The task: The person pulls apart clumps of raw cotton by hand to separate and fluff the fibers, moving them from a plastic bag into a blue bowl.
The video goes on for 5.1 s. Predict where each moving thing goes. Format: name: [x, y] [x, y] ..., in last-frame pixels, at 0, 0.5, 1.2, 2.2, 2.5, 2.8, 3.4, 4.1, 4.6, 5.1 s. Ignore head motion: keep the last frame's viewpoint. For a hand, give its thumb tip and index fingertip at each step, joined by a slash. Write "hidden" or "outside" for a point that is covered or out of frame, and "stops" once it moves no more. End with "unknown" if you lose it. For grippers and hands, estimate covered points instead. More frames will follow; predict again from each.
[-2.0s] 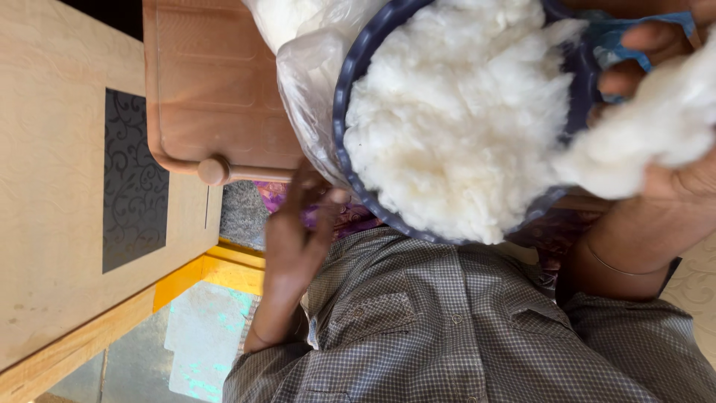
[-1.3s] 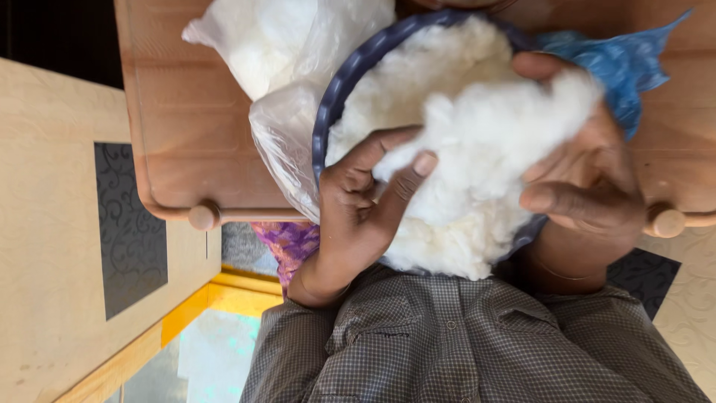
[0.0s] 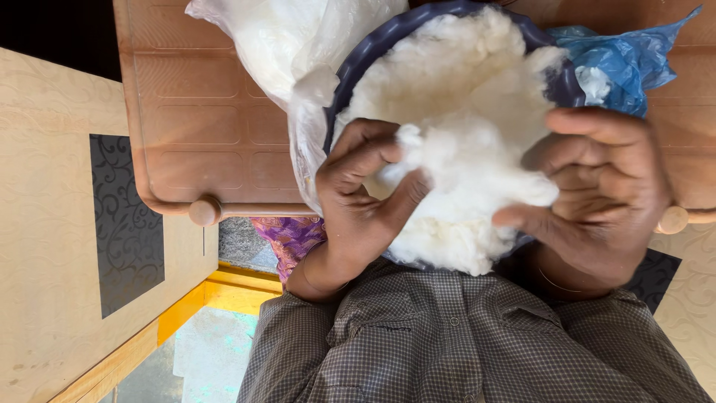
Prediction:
white cotton clump: [470, 166] [477, 162] [488, 162] [446, 143] [479, 164] [488, 166] [460, 146] [452, 140] [458, 152] [432, 163]
left hand: [433, 173]/[417, 151] [445, 177]/[425, 156] [426, 161]/[415, 151] [422, 174]/[408, 145] [445, 200]/[429, 150] [434, 176]/[424, 157] [430, 173]/[422, 152] [416, 167]/[405, 154] [463, 209]/[436, 120] [448, 205]/[458, 168]
right hand: [504, 207]/[556, 118] [499, 182]/[518, 163] [531, 168]/[571, 100] [538, 176]/[666, 91] [490, 202]/[510, 149] [503, 203]/[526, 172] [517, 190]/[560, 128] [491, 218]/[548, 132] [509, 201]/[516, 157] [539, 208]/[568, 156]

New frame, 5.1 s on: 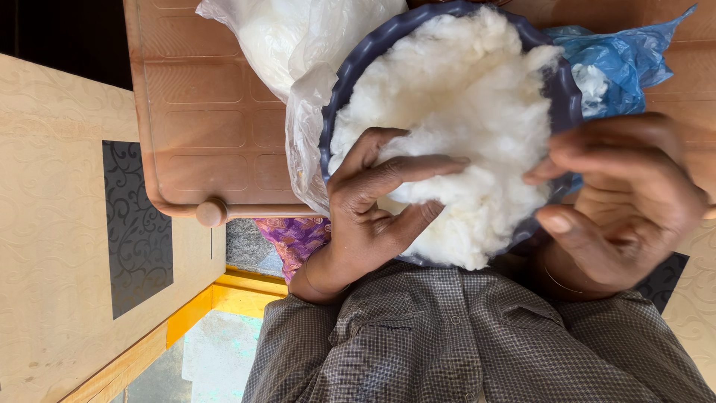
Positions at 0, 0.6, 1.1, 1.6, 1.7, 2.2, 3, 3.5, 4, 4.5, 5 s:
white cotton clump: [427, 162] [423, 160] [420, 154] [421, 151] [421, 151] [419, 154] [424, 153] [473, 160] [498, 130] [468, 134] [473, 144]
blue plastic bag: [615, 69] [615, 69] [621, 76] [610, 86] [605, 87] [601, 94] [622, 108] [662, 83] stops
left hand: [444, 204]/[452, 168] [433, 189]/[439, 154] [439, 182]/[431, 157] [438, 181]/[430, 153] [437, 182]/[429, 152] [438, 183]/[431, 150] [443, 182]/[438, 154] [414, 182]/[448, 118] [449, 196]/[426, 115] [427, 164]/[407, 109] [415, 157]/[394, 135]
right hand: [533, 207]/[561, 154] outside [587, 91]/[595, 77] [609, 74]/[630, 66] [619, 71]/[631, 71] [647, 76]/[656, 58] [659, 136]/[683, 98] [519, 206]/[578, 128] [531, 151]/[532, 63] [495, 152]/[518, 84] [537, 145]/[565, 87]

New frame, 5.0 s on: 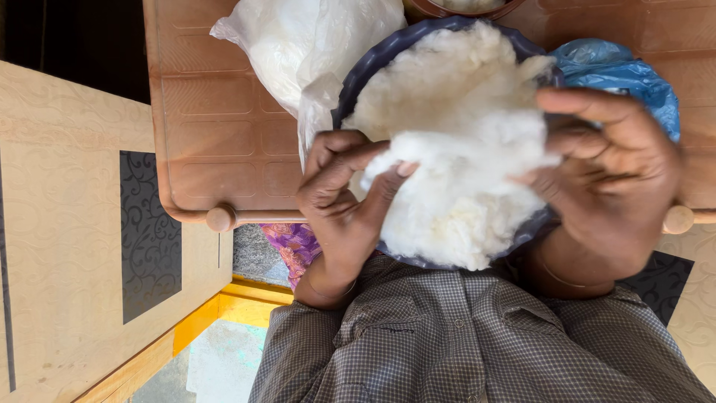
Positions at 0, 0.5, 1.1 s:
white cotton clump: [464, 154] [438, 176] [445, 164]
left hand: [410, 166]/[390, 145] [379, 155]/[366, 125] [410, 181]/[398, 147]
right hand: [526, 155]/[549, 101] [473, 219]/[509, 165] [524, 163]/[566, 104]

